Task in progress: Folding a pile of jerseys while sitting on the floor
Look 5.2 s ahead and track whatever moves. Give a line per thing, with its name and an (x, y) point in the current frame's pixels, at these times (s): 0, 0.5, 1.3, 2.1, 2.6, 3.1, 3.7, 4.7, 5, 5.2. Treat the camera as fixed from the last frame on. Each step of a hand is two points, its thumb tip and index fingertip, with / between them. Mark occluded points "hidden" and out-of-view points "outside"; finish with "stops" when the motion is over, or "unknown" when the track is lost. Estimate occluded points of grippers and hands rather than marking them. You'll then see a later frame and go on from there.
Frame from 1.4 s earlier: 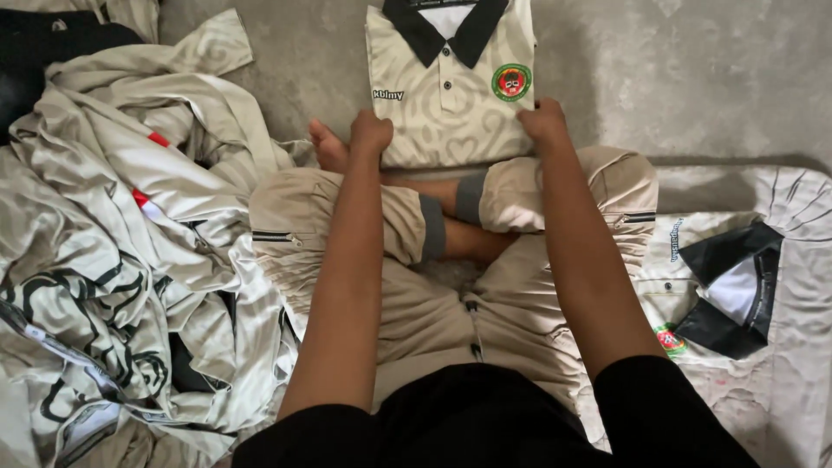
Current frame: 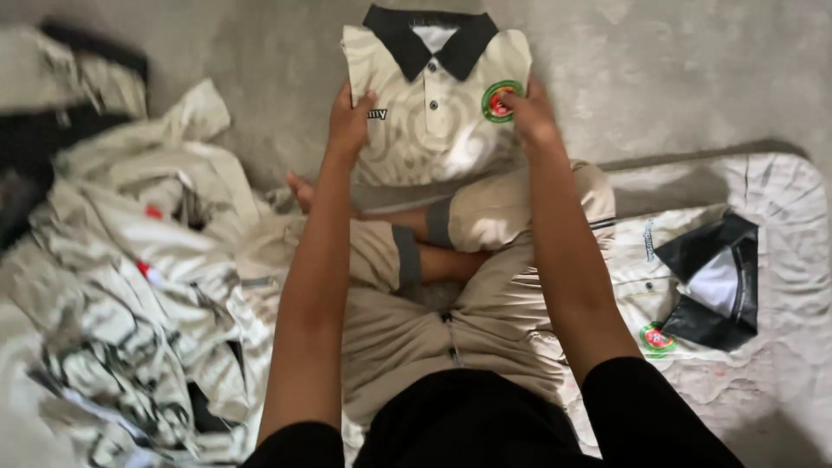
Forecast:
folded cream jersey with black collar: (435, 104) (733, 199) (665, 284) (683, 285) (658, 277) (670, 278) (709, 276) (704, 293) (712, 297) (710, 290)
left hand: (373, 93)/(369, 74) (726, 121)/(730, 102) (659, 221)/(657, 197) (661, 255)/(686, 216) (661, 244)/(638, 211) (689, 246)/(664, 225) (669, 225)/(662, 200) (655, 262)/(648, 226) (687, 263)/(726, 214) (677, 275)/(707, 214)
right hand: (499, 96)/(505, 82) (769, 271)/(787, 268) (640, 348)/(674, 359) (659, 286)/(703, 276) (670, 339)/(683, 359) (691, 328)/(702, 333) (685, 341)/(688, 355) (691, 347)/(692, 353) (707, 317)/(766, 335) (695, 291)/(746, 287)

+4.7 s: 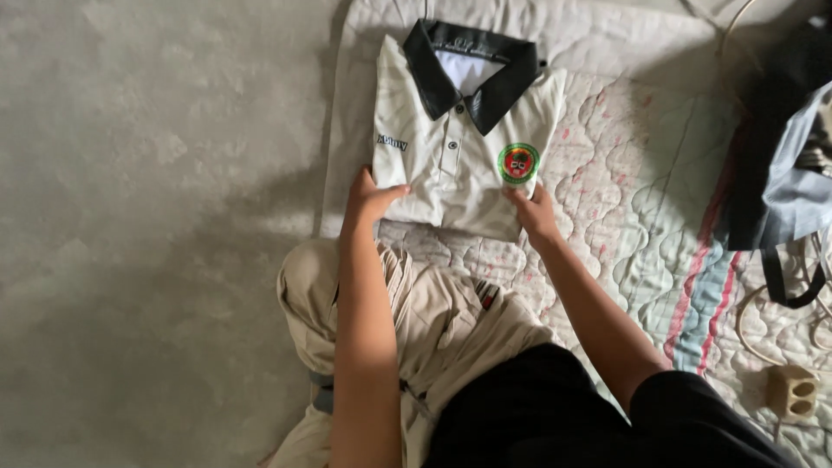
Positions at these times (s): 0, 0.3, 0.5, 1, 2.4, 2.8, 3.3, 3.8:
left hand: (409, 191)/(379, 176) (410, 176)/(364, 136) (421, 186)/(366, 144) (452, 198)/(436, 141) outside outside outside outside
right hand: (500, 191)/(510, 185) (475, 164)/(498, 133) (452, 158)/(456, 117) (460, 149)/(478, 109) outside outside outside outside

